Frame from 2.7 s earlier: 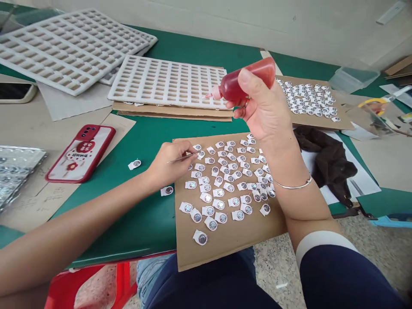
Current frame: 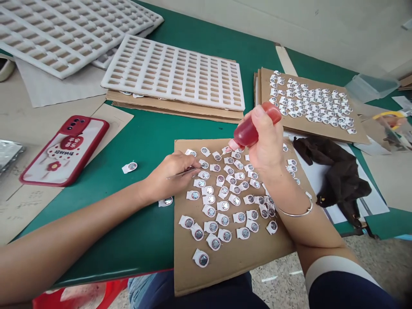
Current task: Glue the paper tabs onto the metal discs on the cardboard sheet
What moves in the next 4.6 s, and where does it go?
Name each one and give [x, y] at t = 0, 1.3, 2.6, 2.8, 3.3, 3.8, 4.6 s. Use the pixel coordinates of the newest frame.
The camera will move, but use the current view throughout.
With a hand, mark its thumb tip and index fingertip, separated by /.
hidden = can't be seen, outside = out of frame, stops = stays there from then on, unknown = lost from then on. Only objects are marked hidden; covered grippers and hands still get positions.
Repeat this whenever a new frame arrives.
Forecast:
red glue bottle with needle tip: [254, 127] [219, 146] [220, 145] [221, 144] [221, 144] [223, 144] [223, 148]
metal tweezers: [184, 173] [196, 201] [196, 203] [197, 202] [196, 203] [195, 202] hidden
left hand: [199, 170]/[201, 171] [203, 183]/[199, 187] stops
right hand: [253, 106]/[247, 124] [202, 149]/[213, 150] [204, 147]/[215, 147] [205, 146]/[216, 145] [206, 146]/[217, 144] [208, 145]/[218, 145] [204, 154]/[217, 149]

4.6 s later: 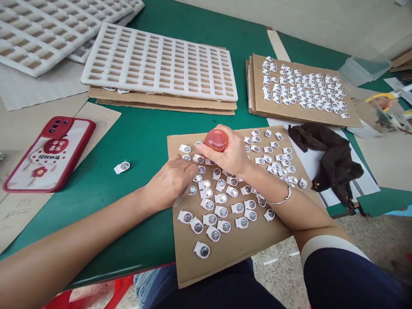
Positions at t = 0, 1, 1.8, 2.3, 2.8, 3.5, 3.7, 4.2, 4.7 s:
red glue bottle with needle tip: [216, 141] [232, 153] [228, 153] [228, 153] stops
metal tweezers: hidden [177, 172] [177, 173] [178, 173] [177, 172] [176, 170] [176, 169] [177, 166] [173, 163]
right hand: [196, 148]/[210, 142] [218, 155]/[224, 148] [215, 155]/[222, 147] [215, 156]/[222, 148] [215, 158]/[222, 149] [215, 158]/[221, 151] [215, 158]/[222, 150] [215, 158]/[221, 150] [213, 159]/[218, 152]

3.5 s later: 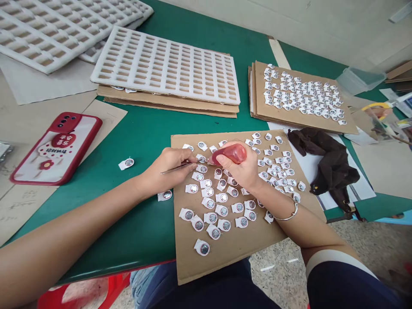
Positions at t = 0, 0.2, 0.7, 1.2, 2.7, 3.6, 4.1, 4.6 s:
red glue bottle with needle tip: [230, 154] [230, 155] [229, 155] [229, 155] [273, 126] [256, 97] [238, 102] [230, 105]
metal tweezers: [180, 167] [179, 167] [180, 164] [177, 161] [161, 144] [162, 170] [167, 177] [170, 180]
left hand: [196, 167]/[198, 167] [196, 166]/[198, 166] [196, 165]/[197, 164] [197, 163]/[196, 162] [190, 147]/[184, 146] [182, 165]/[183, 163] [181, 169]/[185, 167] [181, 171]/[186, 171]
right hand: [218, 157]/[224, 150] [218, 157]/[224, 150] [218, 157]/[224, 150] [217, 158]/[221, 151] [286, 113]/[267, 116] [257, 73]/[242, 97] [230, 88]/[229, 107] [217, 92]/[217, 107]

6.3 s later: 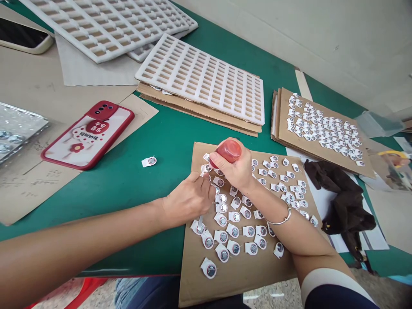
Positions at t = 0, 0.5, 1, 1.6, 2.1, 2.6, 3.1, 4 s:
red glue bottle with needle tip: [227, 153] [227, 152] [228, 150] [231, 148] [231, 149] [249, 136] [246, 161] [241, 163]
metal tweezers: [205, 204] [204, 205] [204, 204] [205, 202] [202, 199] [191, 184] stops
left hand: [209, 187]/[205, 188] [208, 186]/[205, 189] [210, 187]/[205, 190] [208, 186]/[206, 191] [206, 184]/[204, 191] [207, 177]/[206, 178] stops
right hand: [210, 154]/[219, 154] [210, 153]/[219, 153] [212, 151]/[219, 151] [214, 149]/[222, 149] [212, 151]/[224, 151] [237, 132]/[238, 130] [232, 161]/[237, 156] [229, 163]/[233, 160]

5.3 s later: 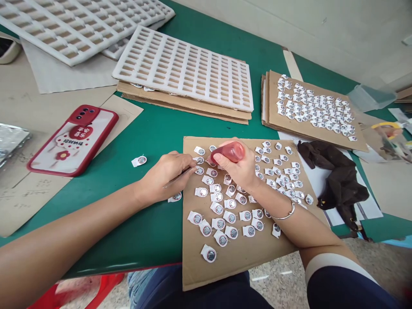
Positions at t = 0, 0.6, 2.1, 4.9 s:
metal tweezers: [181, 174] [182, 172] [174, 160] hidden

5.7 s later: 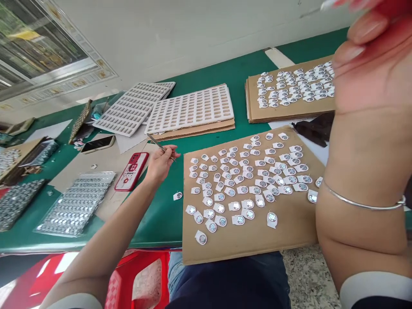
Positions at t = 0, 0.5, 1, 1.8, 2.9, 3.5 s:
red glue bottle with needle tip: hidden [244, 91] [214, 114] [200, 124] [194, 124] [196, 125]
metal tweezers: [158, 145] [153, 164] [174, 152] [176, 156] [177, 158] [179, 160]
left hand: [172, 149]/[175, 149] [169, 163]/[170, 165] [185, 151]/[186, 151] [183, 155]/[187, 156] [184, 159]/[188, 162] [184, 160]/[188, 162]

